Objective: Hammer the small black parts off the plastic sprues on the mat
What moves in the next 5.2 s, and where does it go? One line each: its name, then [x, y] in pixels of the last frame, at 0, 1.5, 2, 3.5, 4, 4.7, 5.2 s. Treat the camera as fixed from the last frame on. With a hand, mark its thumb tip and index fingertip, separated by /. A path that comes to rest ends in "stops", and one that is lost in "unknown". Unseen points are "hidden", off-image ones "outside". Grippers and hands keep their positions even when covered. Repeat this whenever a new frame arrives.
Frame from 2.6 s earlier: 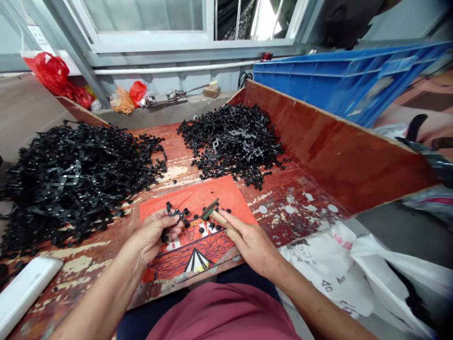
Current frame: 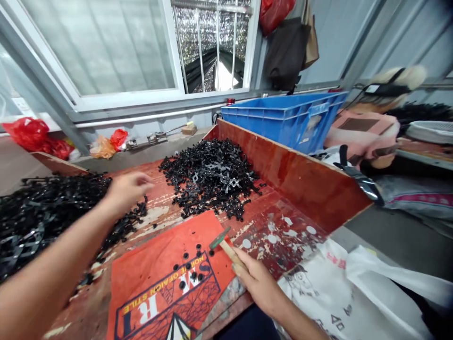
green-headed hammer with wooden handle: [229, 250] [232, 250] [231, 251] [232, 250] [232, 251] [204, 255] [186, 266]
black plastic sprue: hidden [149, 266] [141, 256] [165, 265] stops
left hand: [155, 187]/[151, 186] [137, 240]/[128, 228] [133, 269]/[133, 258] [166, 262]/[164, 275] [166, 262]/[162, 273] [169, 261]/[168, 271] [166, 262]/[170, 268]
right hand: [233, 263]/[225, 243] [233, 263]/[228, 247] [230, 263]/[226, 250] [233, 266]/[225, 252] [233, 267]/[226, 252] [215, 268]/[204, 247] [200, 272]/[188, 249]

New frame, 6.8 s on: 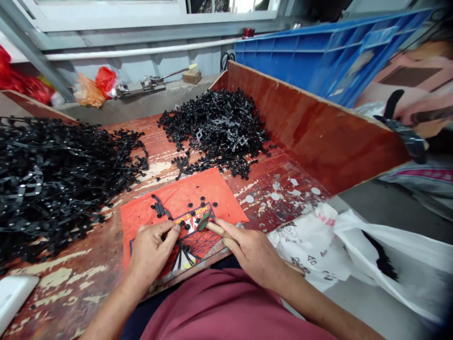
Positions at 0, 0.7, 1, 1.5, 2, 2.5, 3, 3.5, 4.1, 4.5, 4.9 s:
green-headed hammer with wooden handle: [216, 229] [202, 221] [199, 223] [212, 205] [196, 219] [211, 200] [227, 212] [223, 211] [202, 197] [215, 190] [223, 210]
black plastic sprue: [180, 240] [184, 243] [183, 242] [167, 219] [182, 222] [172, 205] [182, 201] [181, 202] [181, 201] [174, 197] [181, 205]
left hand: [179, 226]/[178, 240] [184, 229]/[181, 247] [184, 228]/[183, 244] [167, 211]/[169, 213] [163, 224]/[163, 236] [179, 211]/[171, 223] [189, 200]/[175, 211] [189, 201]/[176, 212] [189, 204]/[177, 213] [183, 200]/[178, 206] [192, 208]/[182, 204]
right hand: [228, 238]/[211, 221] [216, 232]/[203, 212] [213, 233]/[200, 213] [207, 228]/[204, 219] [200, 239]/[204, 243] [212, 216]/[216, 219] [236, 225]/[232, 226] [233, 223]/[224, 222] [215, 209]/[201, 189] [223, 205]/[213, 183] [233, 222]/[222, 202]

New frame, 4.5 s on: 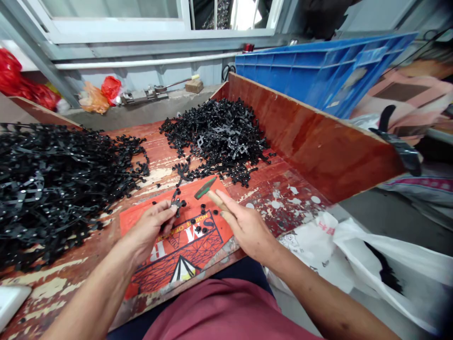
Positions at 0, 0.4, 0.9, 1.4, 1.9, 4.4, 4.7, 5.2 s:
green-headed hammer with wooden handle: [216, 199] [223, 219] [222, 220] [210, 212] [208, 209] [171, 227] [154, 252] [172, 234]
black plastic sprue: [175, 206] [182, 213] [182, 212] [180, 214] [179, 214] [143, 254] [93, 314] [99, 325]
left hand: [184, 209]/[178, 215] [193, 217]/[182, 213] [196, 216]/[182, 213] [196, 216]/[184, 215] [193, 214]/[183, 215] [126, 277]/[130, 271] [92, 297]/[95, 295] [113, 282]/[120, 301]
right hand: [223, 214]/[214, 192] [234, 231]/[222, 211] [232, 230]/[221, 212] [221, 226]/[210, 205] [220, 225]/[207, 202] [169, 245]/[171, 248] [167, 250]/[167, 253] [181, 246]/[179, 249]

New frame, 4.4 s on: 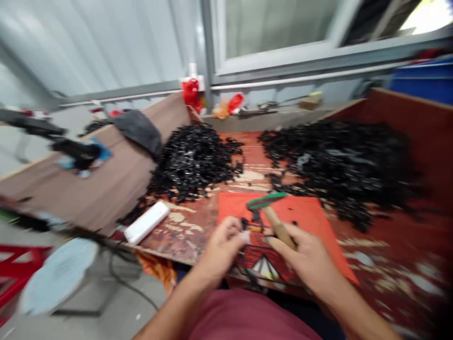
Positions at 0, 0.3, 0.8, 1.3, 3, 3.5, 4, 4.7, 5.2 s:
green-headed hammer with wooden handle: [275, 222] [246, 233] [271, 228] [255, 250] [292, 265] [293, 256] [284, 237] stops
black plastic sprue: [253, 229] [215, 244] [220, 254] [250, 280] [251, 247] stops
left hand: [252, 236]/[244, 234] [220, 234]/[214, 234] [230, 234]/[230, 249] [261, 248]/[254, 247] [252, 234]/[246, 243] [249, 232]/[244, 238] [249, 231]/[246, 236] [251, 230]/[246, 235] [251, 233]/[247, 240]
right hand: [272, 236]/[270, 239] [259, 239]/[256, 241] [279, 243]/[275, 244] [269, 256]/[258, 255] [304, 280]/[285, 252] [308, 273]/[288, 247] [291, 258]/[279, 229] [301, 252]/[286, 223] [301, 258]/[284, 228]

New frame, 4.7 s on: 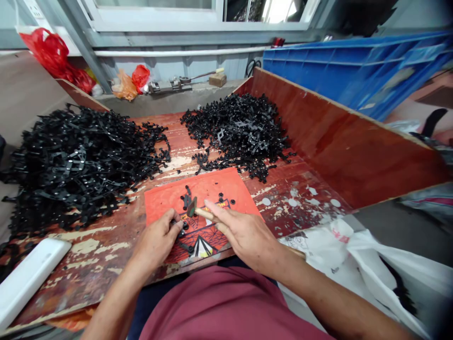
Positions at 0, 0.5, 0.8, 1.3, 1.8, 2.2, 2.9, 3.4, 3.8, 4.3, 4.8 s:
green-headed hammer with wooden handle: [205, 214] [206, 215] [197, 224] [200, 227] [195, 224] [205, 208] [203, 212] [203, 211] [197, 223] [213, 209] [234, 219]
black plastic sprue: [183, 235] [183, 236] [181, 238] [178, 239] [178, 237] [181, 236] [181, 238] [183, 235] [182, 237] [176, 232] [153, 244]
left hand: [181, 221]/[178, 228] [182, 224]/[180, 233] [180, 224]/[182, 230] [179, 223]/[178, 229] [177, 222]/[178, 224] [178, 224]/[180, 225] [177, 224]/[179, 225] [177, 224]/[179, 226] [177, 223]/[179, 225] [171, 219]/[173, 220] [161, 224]/[167, 229]
right hand: [220, 223]/[205, 202] [221, 229]/[203, 209] [214, 234]/[194, 215] [213, 238]/[197, 218] [214, 237]/[196, 216] [219, 220]/[202, 200] [215, 230]/[199, 207] [218, 227]/[202, 203] [216, 233]/[199, 210] [222, 223]/[208, 202] [241, 228]/[228, 210]

